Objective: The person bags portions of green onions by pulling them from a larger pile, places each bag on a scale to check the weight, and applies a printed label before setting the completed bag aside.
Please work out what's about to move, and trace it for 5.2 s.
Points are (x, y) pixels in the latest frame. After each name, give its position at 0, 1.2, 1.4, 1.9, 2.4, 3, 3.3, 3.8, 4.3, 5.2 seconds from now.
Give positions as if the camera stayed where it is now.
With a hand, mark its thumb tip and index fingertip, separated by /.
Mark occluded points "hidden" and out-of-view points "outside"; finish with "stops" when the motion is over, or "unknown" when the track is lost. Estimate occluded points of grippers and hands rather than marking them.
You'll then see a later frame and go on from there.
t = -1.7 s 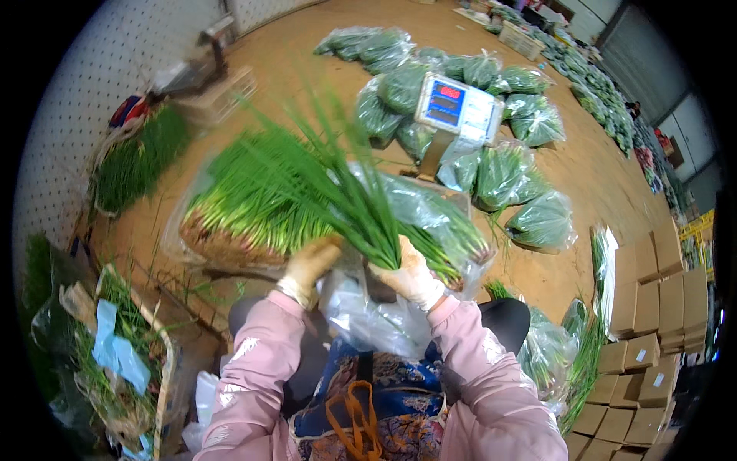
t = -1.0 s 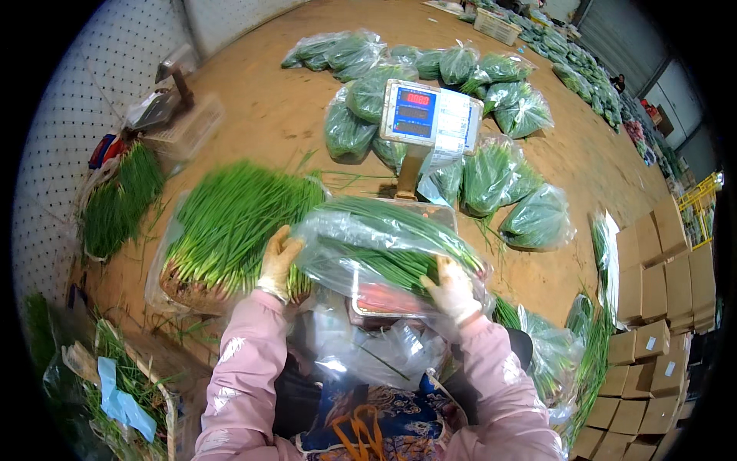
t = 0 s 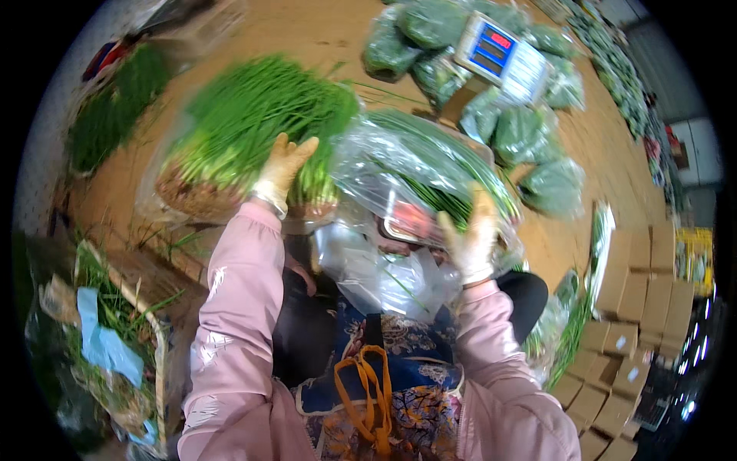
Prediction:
clear plastic bag of green onions: (420, 175) (464, 208) (464, 208) (436, 220) (445, 219) (438, 229) (438, 229) (438, 229) (438, 229) (414, 228)
white printed label: hidden hidden hidden hidden hidden hidden hidden (499, 151) (508, 144) (484, 215)
strip of printed labels: (518, 78) (518, 78) (518, 78) (518, 78) (518, 78) (518, 78) (510, 87) (525, 95) (530, 96) (508, 93)
left hand: (312, 142)/(286, 137) (544, 247)/(534, 229) (551, 256)/(550, 247) (451, 201)/(443, 208) (497, 218)/(502, 220) (404, 150)/(397, 144) (464, 138)/(451, 127) (491, 155)/(480, 134) (512, 152)/(509, 159) (344, 171)/(333, 179)
right hand: (443, 219)/(468, 193) (551, 241)/(537, 213) (559, 242)/(545, 218) (524, 240)/(510, 233) (512, 236)/(497, 225) (519, 185)/(524, 169) (486, 123)/(497, 110) (515, 135)/(509, 133) (512, 163)/(515, 151) (446, 254)/(467, 217)

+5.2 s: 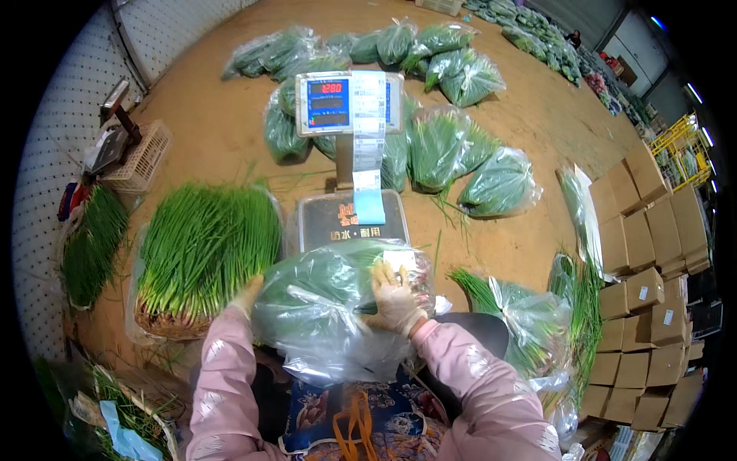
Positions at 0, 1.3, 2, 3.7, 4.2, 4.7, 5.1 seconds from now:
clear plastic bag of green onions: (342, 300) (247, 14) hidden hidden hidden hidden hidden
clear plastic bag: hidden hidden (349, 345) (342, 322) (307, 352) (239, 343) (330, 331)
left hand: (268, 270)/(269, 276) (247, 160)/(238, 134) (217, 308)/(223, 302) (323, 353)/(306, 339) (298, 369)/(295, 364) (164, 312)/(153, 304) (269, 381)/(254, 375)
right hand: (373, 316)/(380, 274) (270, 170)/(256, 161) (352, 352)/(363, 341) (445, 223)/(444, 217) (349, 330)/(349, 313) (376, 357)/(362, 326) (451, 234)/(474, 214)

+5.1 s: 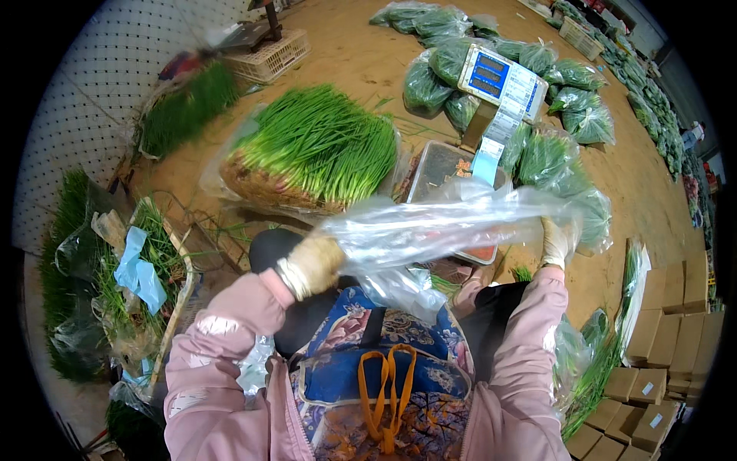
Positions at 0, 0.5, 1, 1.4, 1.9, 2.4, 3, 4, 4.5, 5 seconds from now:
clear plastic bag: (443, 225) (430, 206) (468, 202) (462, 193) (464, 180) (471, 199) stops
left hand: (346, 259)/(333, 250) (356, 156)/(347, 147) (431, 194)/(439, 180) (431, 232)/(439, 219) (446, 236)/(449, 229) (445, 211)/(443, 205) (346, 218)/(339, 206) (342, 209)/(329, 207) stops
right hand: (547, 211)/(566, 207) (500, 243)/(498, 234) (539, 241)/(529, 242) (519, 204)/(545, 180) (529, 165)/(531, 145) (465, 218)/(465, 200) (353, 193)/(353, 196) (370, 294)/(370, 290) (370, 241)/(371, 235) (371, 207)/(378, 211)

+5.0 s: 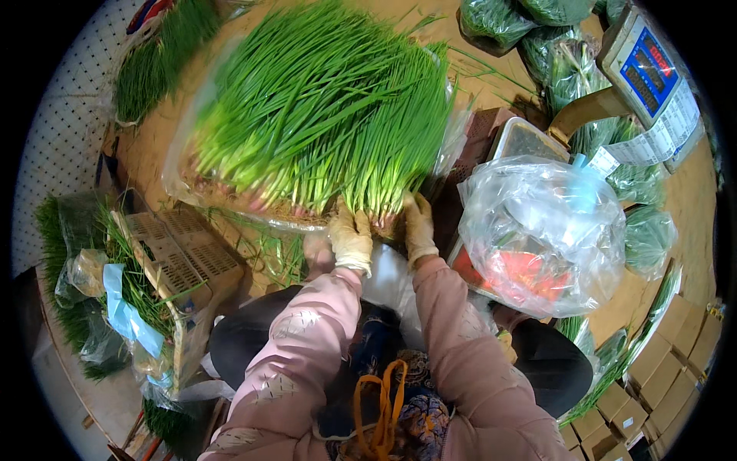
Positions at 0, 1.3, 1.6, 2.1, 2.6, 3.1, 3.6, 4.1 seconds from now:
large bunch of green onions: (397, 156) (415, 188) (344, 210) (367, 245) (408, 256) (439, 277) (499, 265) (492, 267)
left hand: (363, 212)/(340, 196) (393, 228)/(380, 202) (397, 284)/(367, 244) (383, 250)/(387, 246) (403, 318)/(424, 261) (451, 286)/(466, 263) (488, 295)/(485, 266) (494, 290)/(487, 263)
right hand: (403, 198)/(412, 194) (424, 215)/(407, 227) (427, 240)/(402, 241) (444, 254)/(430, 251) (475, 275)/(452, 259) (494, 309)/(478, 289) (499, 299)/(503, 287) (544, 191)/(508, 148)

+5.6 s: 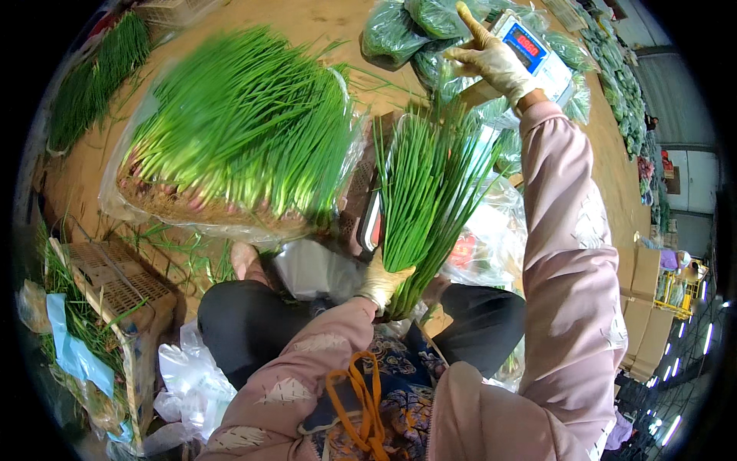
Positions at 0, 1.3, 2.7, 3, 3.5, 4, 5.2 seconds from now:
clear plastic bag: (486, 236) (486, 236) (486, 236) (486, 236) (486, 236) (486, 236) (430, 208)
large bunch of green onions: (426, 213) (421, 216) (465, 247) (441, 218) (424, 247) (433, 254) (576, 208)
left hand: (408, 266)/(398, 246) (406, 263)/(397, 246) (448, 293)/(441, 264) (472, 287)/(456, 283) (339, 249)/(315, 239) (425, 222)/(405, 224) (400, 192)/(378, 172)
right hand: (458, 54)/(458, 22) (436, 35)/(431, 17) (452, 318)/(422, 301) (422, 321)/(408, 303) (430, 333)/(407, 305) (440, 339)/(404, 320) (541, 293)/(535, 264)

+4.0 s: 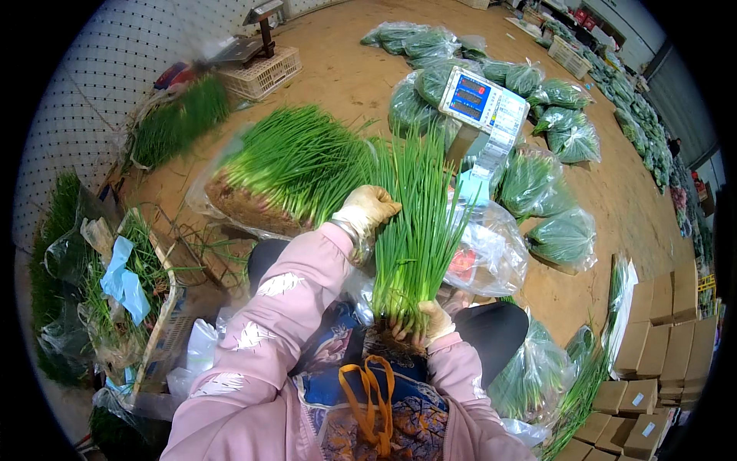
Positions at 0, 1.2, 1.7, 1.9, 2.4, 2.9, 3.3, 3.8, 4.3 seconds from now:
clear plastic bag: (486, 248) (439, 236) (453, 236) (444, 228) (393, 199) (413, 202) stops
large bunch of green onions: (415, 236) (528, 184) (368, 217) (364, 205) (401, 205) (431, 205) stops
small bunch of green onions: hidden hidden hidden hidden hidden hidden (373, 226) (356, 209) (356, 205)
left hand: (400, 205)/(388, 209) (409, 220)/(393, 208) (358, 199)/(357, 198) (340, 182)/(340, 180) (307, 144)/(310, 140) (265, 161)/(268, 159) (258, 167)/(263, 164) (274, 160)/(279, 158) (250, 176)/(236, 161)
right hand: (421, 303)/(396, 295) (510, 258)/(506, 242) (422, 254)/(427, 233) (421, 253)/(432, 238) (466, 235)/(472, 209) (380, 244)/(375, 241) (359, 265)/(360, 263) (353, 229)/(351, 227) (349, 239)/(348, 240)

